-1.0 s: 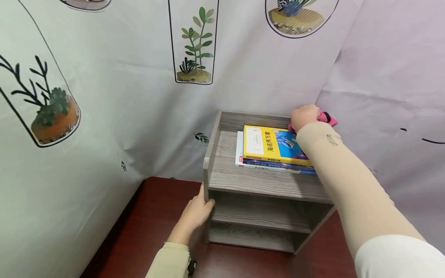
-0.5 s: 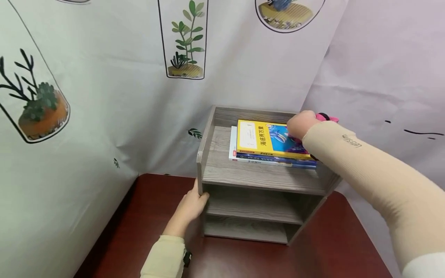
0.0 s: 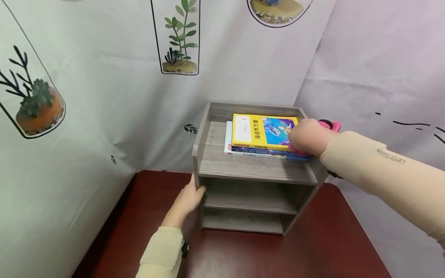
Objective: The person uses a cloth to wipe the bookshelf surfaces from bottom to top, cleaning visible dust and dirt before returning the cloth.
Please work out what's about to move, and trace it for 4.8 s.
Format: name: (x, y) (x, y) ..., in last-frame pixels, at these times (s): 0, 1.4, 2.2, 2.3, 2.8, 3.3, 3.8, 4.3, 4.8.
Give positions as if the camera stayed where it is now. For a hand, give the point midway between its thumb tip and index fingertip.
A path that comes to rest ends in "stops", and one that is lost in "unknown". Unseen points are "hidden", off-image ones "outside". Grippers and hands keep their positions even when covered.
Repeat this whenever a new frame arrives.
pink cloth: (328, 128) (337, 147) (352, 161) (349, 163) (337, 175) (328, 185) (317, 197) (307, 210) (301, 222)
right hand: (298, 150) (342, 156) (354, 168) (350, 169) (339, 182) (333, 193) (321, 205) (310, 212) (305, 218)

